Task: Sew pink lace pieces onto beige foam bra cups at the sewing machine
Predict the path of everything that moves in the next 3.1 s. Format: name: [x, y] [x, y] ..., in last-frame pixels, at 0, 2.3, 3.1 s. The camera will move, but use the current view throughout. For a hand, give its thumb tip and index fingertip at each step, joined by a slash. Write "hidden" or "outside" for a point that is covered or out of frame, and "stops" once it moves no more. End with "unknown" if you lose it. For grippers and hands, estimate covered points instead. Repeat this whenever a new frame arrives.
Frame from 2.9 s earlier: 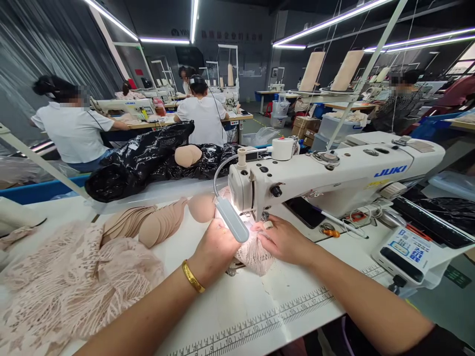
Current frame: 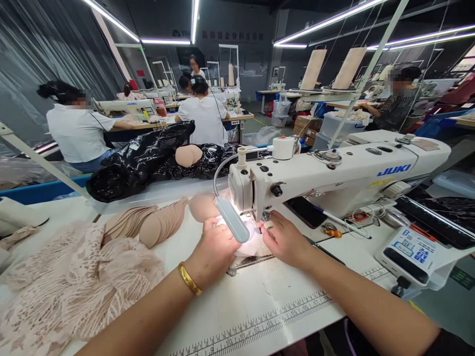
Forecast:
pink lace-covered bra cup: [251, 243] [235, 233] [210, 245]
right hand: [267, 229]/[259, 231] [259, 240]/[263, 247] [260, 240]/[259, 247]

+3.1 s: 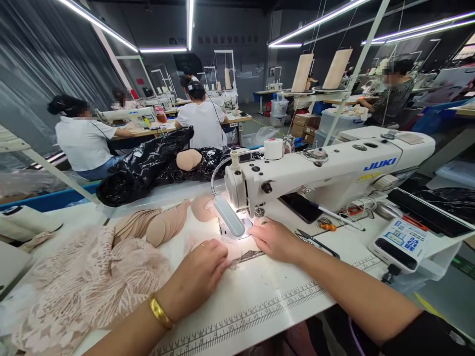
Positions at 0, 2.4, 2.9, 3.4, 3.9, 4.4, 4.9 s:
pink lace piece: hidden [120, 304] [193, 330] [200, 322] [207, 315] [211, 326] [223, 266]
black thread snips: [318, 243] [318, 243] [318, 243] [315, 237] [255, 274] [245, 272] [318, 241]
left hand: [228, 263]/[224, 273] [43, 291]/[60, 292] [172, 329]/[162, 338] unknown

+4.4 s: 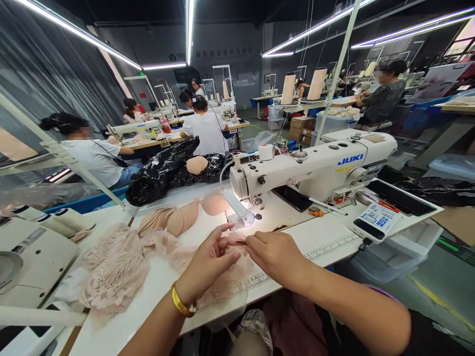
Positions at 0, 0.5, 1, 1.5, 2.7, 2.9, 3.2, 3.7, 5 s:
pink lace piece: [226, 275] [232, 244] [237, 253] [204, 257] [229, 262] [229, 267] [232, 272] [229, 293] [202, 251]
beige foam bra cup: hidden hidden hidden hidden [210, 205] [199, 221] [216, 254] [227, 265] [222, 247]
black thread snips: [249, 242] [304, 221] stops
left hand: [243, 251]/[236, 225] [195, 238]/[196, 225] [229, 231]/[228, 241] [194, 240]/[190, 253] [200, 200]/[200, 193] [195, 209]/[191, 204] [213, 239]/[207, 231] [245, 274]/[243, 239] [147, 192]/[149, 195]
right hand: [248, 244]/[252, 249] [258, 240]/[254, 231] [243, 233]/[243, 235] [233, 241]/[237, 252] [232, 230]/[237, 235] [233, 230]/[238, 235] [238, 220]/[239, 233] [237, 259]/[235, 265] [243, 237]/[242, 248]

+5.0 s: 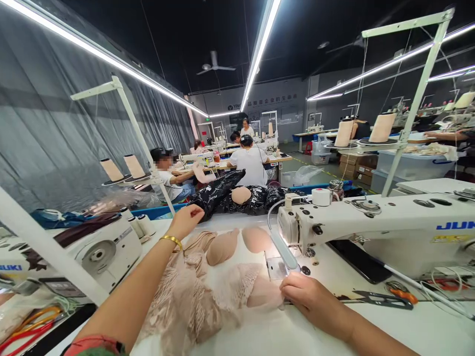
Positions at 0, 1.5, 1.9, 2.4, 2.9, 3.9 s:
pink lace piece: [241, 289] [251, 283] [246, 271] [254, 268] stops
beige foam bra cup: [263, 293] [267, 286] [267, 279] [271, 274] stops
clear plastic bag of lace pieces: [203, 175] [212, 180] [213, 191] stops
left hand: [203, 212]/[204, 215] [214, 189]/[212, 188] [279, 283]/[280, 294] [285, 281]/[282, 291] [290, 284]/[291, 286] [289, 282]/[293, 280]
right hand: [290, 288]/[288, 304] [290, 280]/[288, 294] [294, 282]/[291, 291] [307, 284]/[299, 289] [310, 284]/[306, 292] [310, 283]/[305, 289]

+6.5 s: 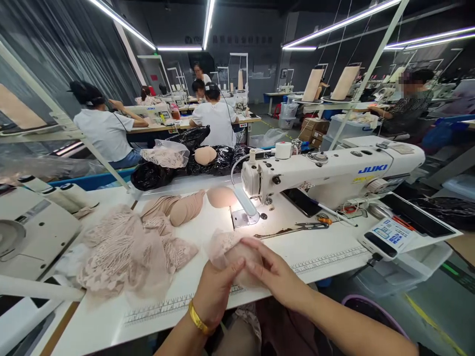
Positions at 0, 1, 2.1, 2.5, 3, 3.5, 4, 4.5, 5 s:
pink lace piece: [234, 253] [240, 243] [271, 248] [272, 247] [267, 243] [261, 242] [258, 231] [255, 228] [247, 226]
beige foam bra cup: [241, 262] [245, 246] [263, 236] [263, 236] [259, 232] [257, 235] [254, 228] [251, 225] [245, 226]
left hand: [244, 255]/[243, 241] [236, 244]/[244, 234] [246, 246]/[258, 251] [246, 248]/[259, 253] [242, 239]/[247, 244] unknown
right hand: [250, 260]/[243, 243] [260, 258]/[259, 226] [266, 221]/[257, 227] [266, 220]/[258, 225] [266, 220]/[258, 224] [267, 225]/[266, 234] [271, 216]/[267, 221] [268, 217]/[264, 221] [259, 222]/[250, 226]

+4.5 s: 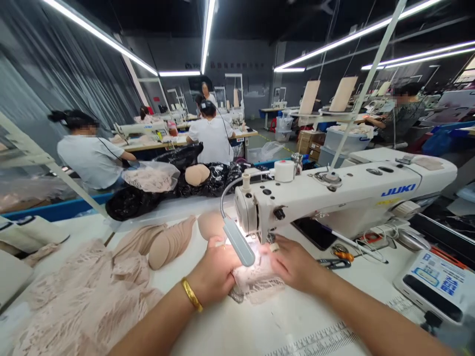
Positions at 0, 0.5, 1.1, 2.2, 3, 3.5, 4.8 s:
pink lace piece: [256, 272] [246, 267] [244, 270] [251, 271] [245, 264] [252, 265] [242, 254]
beige foam bra cup: [251, 267] [245, 266] [244, 270] [251, 271] [245, 264] [252, 265] [242, 254]
left hand: [236, 272]/[243, 275] [246, 270]/[243, 269] [228, 323]/[252, 267] [227, 269]/[241, 272] [229, 268]/[240, 269] [229, 270]/[239, 271] [247, 278]/[246, 284]
right hand: [273, 256]/[269, 262] [262, 261]/[250, 266] [272, 253]/[265, 263] [263, 257]/[263, 264] [269, 248]/[268, 253] [270, 248]/[269, 253] [269, 269]/[270, 280]

